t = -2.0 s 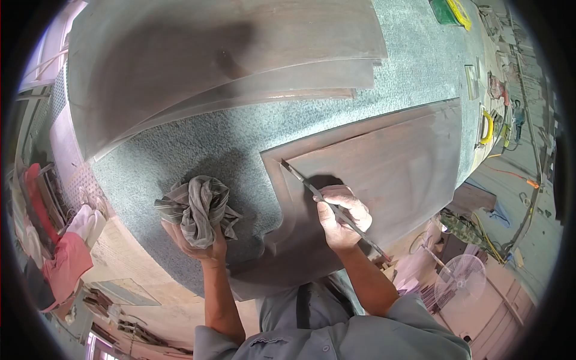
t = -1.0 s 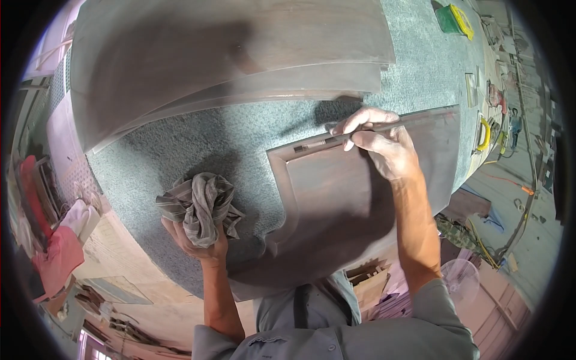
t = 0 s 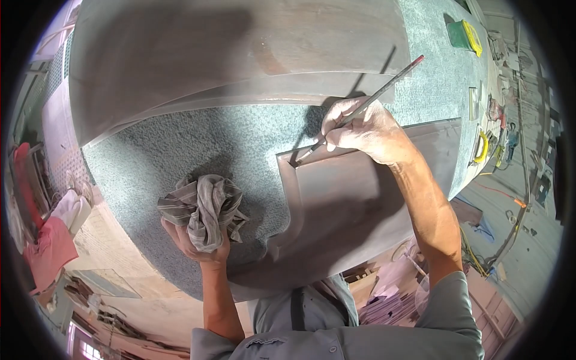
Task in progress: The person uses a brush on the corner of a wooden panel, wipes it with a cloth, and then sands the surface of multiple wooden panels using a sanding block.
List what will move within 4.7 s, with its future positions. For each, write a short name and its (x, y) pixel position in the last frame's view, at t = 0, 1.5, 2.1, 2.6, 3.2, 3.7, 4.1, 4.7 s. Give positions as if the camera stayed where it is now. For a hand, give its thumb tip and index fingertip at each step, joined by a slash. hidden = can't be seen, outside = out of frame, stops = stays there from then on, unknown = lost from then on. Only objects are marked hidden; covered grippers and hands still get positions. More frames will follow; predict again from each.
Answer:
thin black paintbrush: (360, 109) (433, 240) (395, 278) (333, 269) (318, 278) (317, 279) (312, 283) (312, 284)
grey striped cloth: (203, 211) (363, 153) (180, 297) (183, 245) (184, 249) stops
left hand: (214, 214)/(188, 197) (361, 171)/(371, 149) (183, 303)/(171, 297) (186, 249)/(171, 243) stops
right hand: (329, 142)/(326, 135) (436, 237)/(433, 234) (388, 273)/(387, 272) (315, 260)/(320, 258) (297, 262)/(306, 262) (298, 264)/(306, 264) (294, 265)/(300, 267) (295, 265)/(302, 267)

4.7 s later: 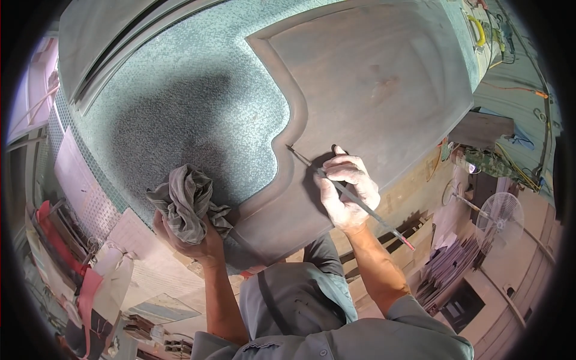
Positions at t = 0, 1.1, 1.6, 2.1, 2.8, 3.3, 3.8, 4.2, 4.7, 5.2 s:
thin black paintbrush: (352, 197) (346, 204) (320, 247) (318, 253) (306, 258) (305, 259) (294, 267) (286, 273) (303, 263) (340, 263)
grey striped cloth: (187, 203) (165, 217) (176, 214) (172, 206) (173, 211) (172, 211) (172, 212) (172, 211) (177, 218) (247, 218)
left hand: (196, 207)/(174, 200) (176, 223)/(150, 212) (179, 216)/(152, 218) (180, 210)/(156, 206) (182, 212)/(151, 208) (184, 215)/(156, 205) (183, 215)/(154, 208) (183, 214)/(157, 205) (187, 223)/(162, 213) (232, 230)/(233, 216)
right hand: (320, 177)/(329, 175) (331, 198)/(337, 194) (295, 232)/(303, 230) (295, 236)/(306, 233) (281, 238)/(288, 233) (279, 238)/(285, 235) (266, 244)/(274, 243) (257, 251)/(264, 247) (284, 250)/(291, 248) (326, 248)/(333, 246)

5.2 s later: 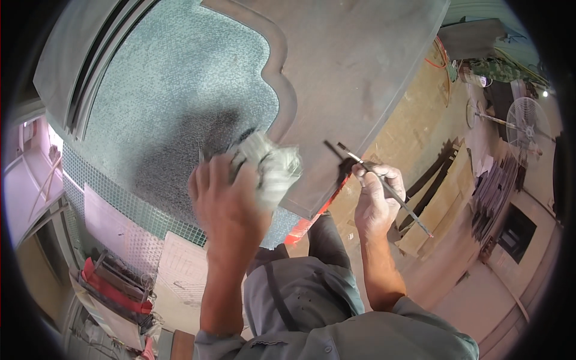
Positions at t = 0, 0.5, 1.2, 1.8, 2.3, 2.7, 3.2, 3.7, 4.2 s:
thin black paintbrush: (387, 187) (344, 125) (311, 114) (314, 115) (316, 116) (320, 118) (333, 95) (352, 138) (345, 138)
grey striped cloth: (265, 166) (198, 187) (199, 180) (198, 183) (198, 181) (197, 181) (235, 177) (246, 247) (219, 207)
left hand: (255, 187)/(248, 168) (209, 193)/(181, 191) (204, 185)/(181, 187) (207, 188)/(181, 187) (206, 186)/(179, 189) (207, 186)/(174, 190) (240, 187)/(217, 186) (259, 250)/(236, 250) (227, 206)/(206, 215)
right hand: (366, 176)/(372, 171) (309, 160)/(302, 153) (286, 154)/(284, 146) (289, 155)/(285, 146) (291, 154)/(284, 145) (299, 159)/(292, 153) (331, 98)/(329, 94) (325, 171)/(324, 166) (318, 176)/(313, 171)

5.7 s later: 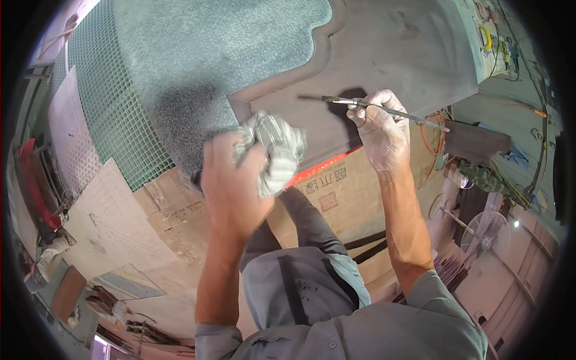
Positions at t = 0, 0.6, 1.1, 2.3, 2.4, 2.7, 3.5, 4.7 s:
thin black paintbrush: (387, 110) (357, 183) (356, 181) (374, 187) (380, 189) (410, 213) (434, 236) (497, 124)
grey striped cloth: (272, 151) (212, 130) (212, 132) (260, 179) (272, 179) (330, 148) (367, 110) (431, 9)
left hand: (266, 168)/(263, 151) (213, 141)/(192, 122) (214, 141)/(196, 129) (255, 183)/(243, 165) (267, 188)/(260, 171) (321, 162)/(330, 146) (365, 128)/(380, 115) (434, 14)/outside
right hand: (370, 110)/(372, 109) (320, 184)/(324, 178) (315, 184)/(319, 175) (341, 189)/(345, 183) (347, 190)/(351, 185) (392, 207)/(394, 206) (425, 223)/(426, 225) (489, 116)/(491, 117)

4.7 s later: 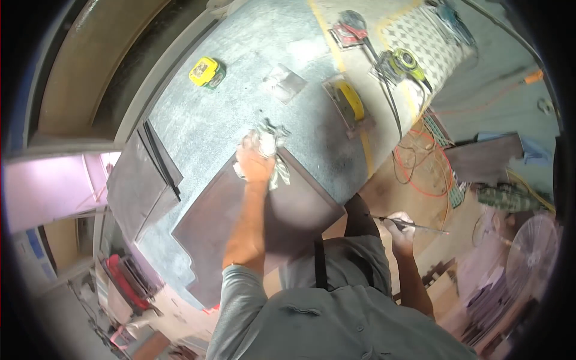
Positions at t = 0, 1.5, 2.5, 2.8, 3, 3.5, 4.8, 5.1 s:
thin black paintbrush: (407, 224) (311, 144) (310, 144) (311, 144) (311, 142) (311, 142) (325, 129) (337, 138)
grey striped cloth: (268, 149) (221, 182) (222, 183) (222, 182) (222, 182) (222, 182) (258, 161) (190, 234)
left hand: (275, 151)/(261, 133) (223, 182)/(207, 182) (223, 182)/(207, 183) (223, 182)/(206, 183) (223, 183)/(208, 182) (223, 183)/(208, 182) (266, 169)/(244, 160) (193, 235)/(181, 238)
right hand: (387, 222)/(389, 222) (285, 144)/(286, 137) (284, 145)/(286, 140) (285, 144)/(286, 138) (285, 142)/(287, 137) (285, 142)/(287, 136) (310, 132)/(314, 129) (321, 141)/(321, 139)

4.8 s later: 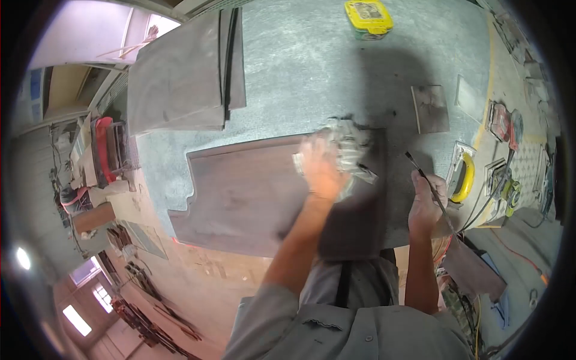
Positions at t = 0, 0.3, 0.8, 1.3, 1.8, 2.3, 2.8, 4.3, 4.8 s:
thin black paintbrush: (433, 192) (413, 219) (317, 352) outside outside hidden hidden hidden hidden
grey striped cloth: (342, 151) (205, 162) (371, 146) (204, 212) (378, 206) (427, 226) (425, 220) (436, 37) (436, 37)
left hand: (342, 163)/(329, 139) (206, 166)/(191, 161) (372, 155)/(367, 134) (206, 221)/(194, 230) (382, 227)/(378, 215) (440, 244)/(437, 231) (428, 220)/(441, 215) unknown
right hand: (419, 179)/(424, 179) (413, 187)/(416, 186) (434, 191)/(438, 191) (419, 201)/(423, 200) (448, 226)/(452, 223) (476, 250)/(475, 246) (444, 259)/(457, 236) (463, 100)/(460, 73) (444, 220)/(445, 205)

